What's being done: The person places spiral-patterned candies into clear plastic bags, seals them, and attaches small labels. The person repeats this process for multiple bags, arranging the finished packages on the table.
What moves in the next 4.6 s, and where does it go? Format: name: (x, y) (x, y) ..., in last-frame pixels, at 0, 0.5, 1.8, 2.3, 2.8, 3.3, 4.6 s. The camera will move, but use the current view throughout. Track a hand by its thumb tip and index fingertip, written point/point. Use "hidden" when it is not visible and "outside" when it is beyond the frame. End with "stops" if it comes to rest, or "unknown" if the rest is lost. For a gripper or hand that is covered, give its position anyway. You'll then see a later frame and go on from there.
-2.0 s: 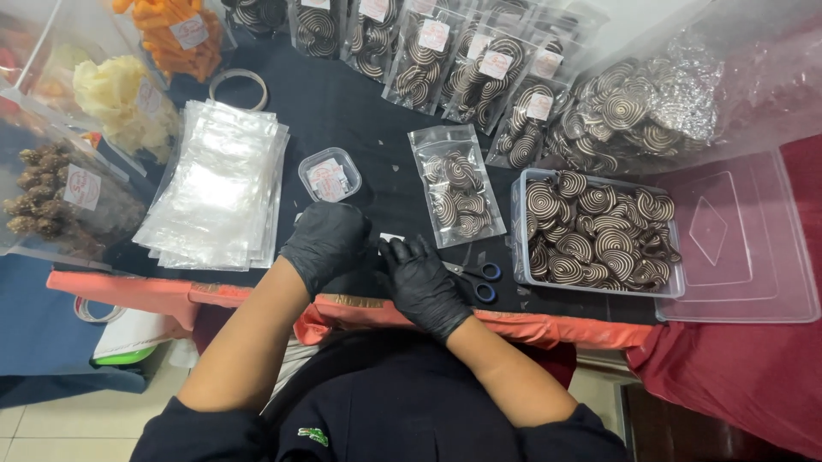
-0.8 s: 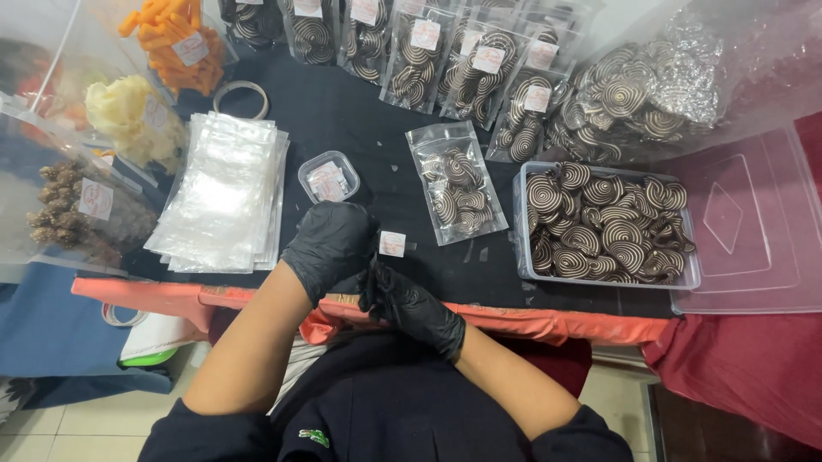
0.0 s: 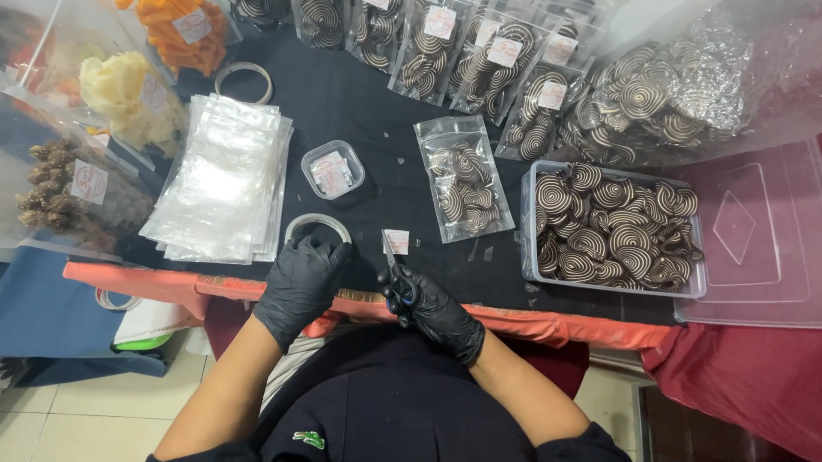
blue-handled scissors: (396, 273) (399, 294) (417, 265) (417, 265) hidden hidden hidden
small white label: (397, 241) (405, 253) (471, 169) (458, 180) (460, 216) (466, 212) (464, 219)
clear zip bag of spiral candies: (464, 180) (464, 180) (458, 182) (431, 193) (441, 211) (447, 218) (450, 229)
left hand: (365, 265)/(345, 247) (407, 242)/(385, 237) (425, 198)/(423, 189) (449, 174)/(437, 161) (436, 174)/(443, 167) (453, 190)/(461, 181) (453, 216)/(452, 191)
right hand: (392, 281)/(380, 280) (390, 307)/(385, 299) (466, 177)/(468, 169) (463, 184)/(463, 178) (455, 218)/(462, 198) (459, 211)/(470, 204) (467, 214)/(500, 178)

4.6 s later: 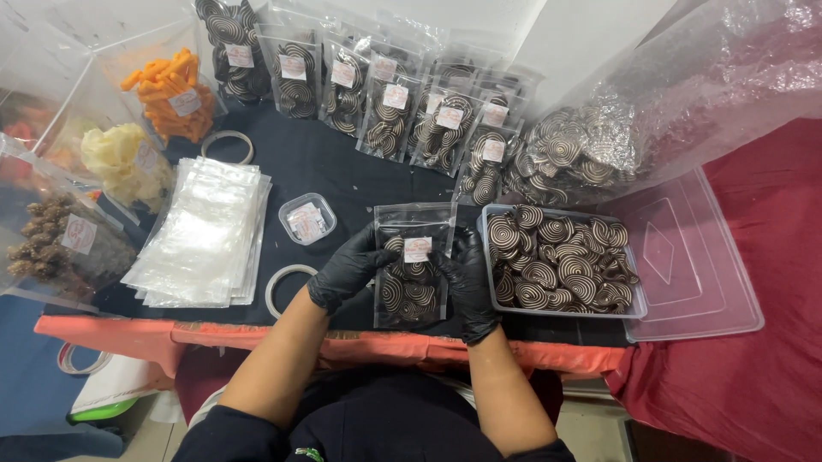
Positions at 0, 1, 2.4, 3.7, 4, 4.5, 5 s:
small white label: (417, 249) (419, 268) (426, 264) (418, 250) (417, 252) (406, 254) (439, 198)
clear zip bag of spiral candies: (412, 266) (414, 280) (416, 276) (407, 266) (405, 268) (399, 270) (436, 201)
left hand: (410, 249)/(409, 228) (420, 245)/(415, 236) (409, 235)/(408, 228) (410, 258)/(407, 234) (404, 251)/(404, 243) (386, 253)/(388, 247) (382, 277)/(377, 247)
right hand: (423, 248)/(450, 216) (427, 246)/(433, 239) (437, 245)/(444, 213) (447, 232)/(445, 215) (449, 229)/(447, 208) (442, 243)/(455, 206) (463, 168)/(455, 161)

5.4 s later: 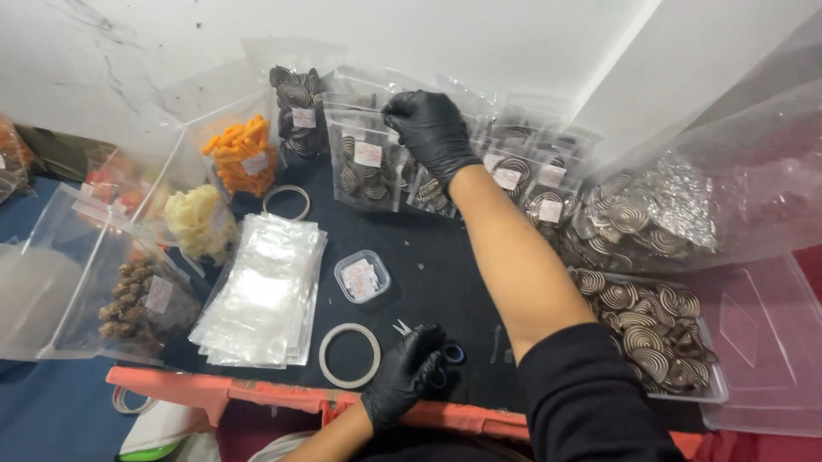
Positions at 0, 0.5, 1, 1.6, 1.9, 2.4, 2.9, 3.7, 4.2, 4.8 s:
small white label: (367, 154) (303, 120) (298, 112) stops
clear zip bag of spiral candies: (366, 158) (303, 125) stops
clear zip bag: hidden hidden hidden (316, 215) (467, 264) (482, 321) (481, 315) (504, 309) (471, 320) (490, 347)
left hand: (438, 357)/(436, 331) (435, 347)/(429, 319) (438, 353)/(434, 322) (441, 355)/(440, 328) (439, 357)/(432, 321) (479, 369)/(464, 334) (483, 363)/(481, 347) (486, 359)/(485, 359) (517, 369)/(504, 357) (503, 382)/(521, 339)
right hand: (386, 116)/(380, 115) (325, 86)/(310, 73) (295, 193)/(292, 186) (349, 197)/(346, 192) (481, 298)/(483, 280) (485, 378)/(485, 365) (483, 367)/(481, 360) (497, 371)/(494, 356) (511, 387)/(513, 355) (558, 369)/(578, 344)

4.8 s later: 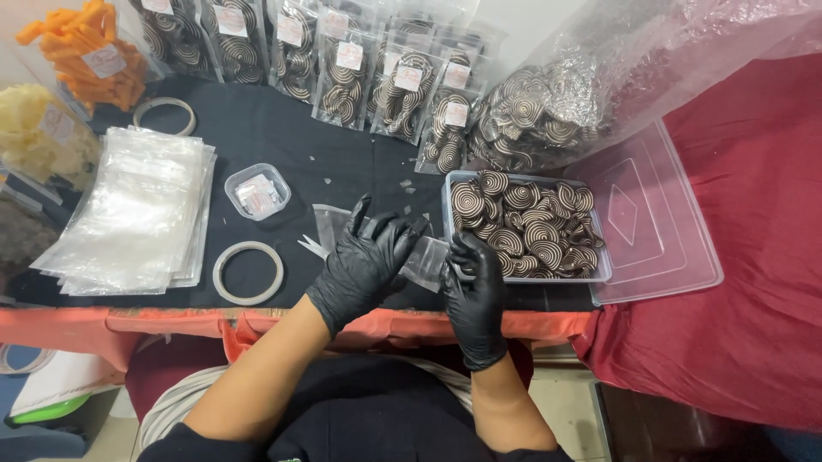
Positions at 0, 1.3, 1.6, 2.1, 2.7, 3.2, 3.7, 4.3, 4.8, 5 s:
spiral-patterned candy: hidden hidden hidden (534, 232) (450, 236) (439, 248) hidden hidden hidden hidden
left hand: (402, 283)/(414, 235) (401, 259)/(401, 213) (405, 260)/(399, 214) (409, 256)/(401, 213) (404, 262)/(399, 210) (401, 264)/(403, 213) (404, 262)/(396, 215) (408, 263)/(395, 215) (404, 268)/(397, 213) (401, 268)/(398, 211)
right hand: (450, 260)/(466, 232) (516, 227)/(524, 215) (508, 235)/(506, 220) (525, 232)/(532, 223) (443, 245)/(453, 243) (444, 246)/(450, 242) (531, 209)/(530, 204) (522, 211)/(523, 221) (504, 227)/(507, 222) (517, 226)/(521, 218)

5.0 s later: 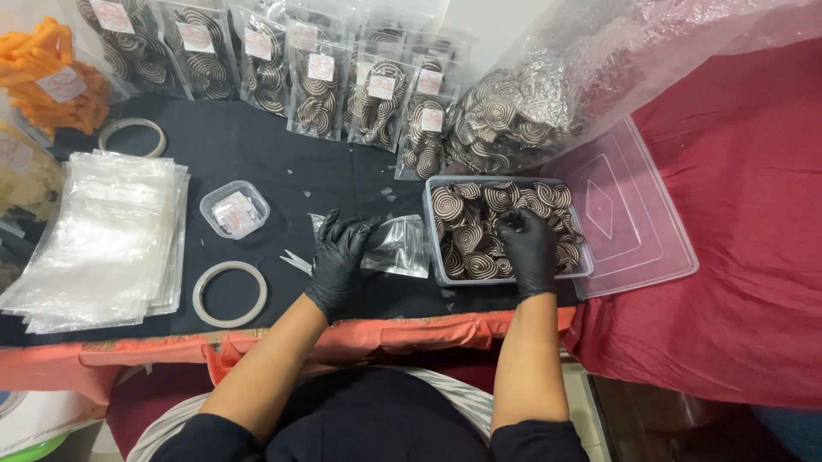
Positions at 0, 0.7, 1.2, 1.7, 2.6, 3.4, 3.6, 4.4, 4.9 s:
spiral-patterned candy: hidden hidden hidden hidden hidden (442, 244) (440, 242) (417, 248) (418, 245)
right hand: (499, 225)/(502, 217) (478, 231)/(476, 221) (499, 255)/(491, 242) (517, 229)/(522, 215) (502, 254)/(498, 244) (457, 253)/(456, 249) (455, 257)/(446, 252) (430, 261)/(429, 257) (431, 259)/(432, 253)

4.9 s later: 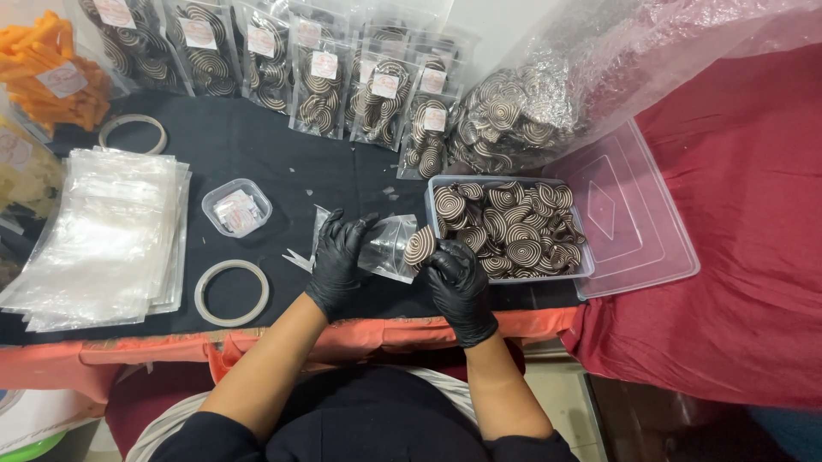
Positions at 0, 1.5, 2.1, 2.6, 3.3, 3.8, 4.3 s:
clear zip bag: (370, 243) (366, 242) (400, 236) (409, 246) (406, 251) (409, 257) (409, 258)
spiral-patterned candy: (420, 246) (417, 250) (434, 234) (410, 257) (415, 249) (408, 264) (400, 253)
left hand: (395, 284)/(376, 215) (389, 256)/(374, 213) (374, 231)/(362, 205) (385, 247)/(380, 238) (389, 250)/(380, 240) (386, 258)/(377, 243) (390, 262)/(380, 237)
right hand: (433, 261)/(434, 255) (431, 252)/(443, 231) (459, 260)/(463, 248) (458, 251)/(468, 249) (453, 255)/(445, 246) (433, 267)/(431, 251) (430, 269)/(435, 254)

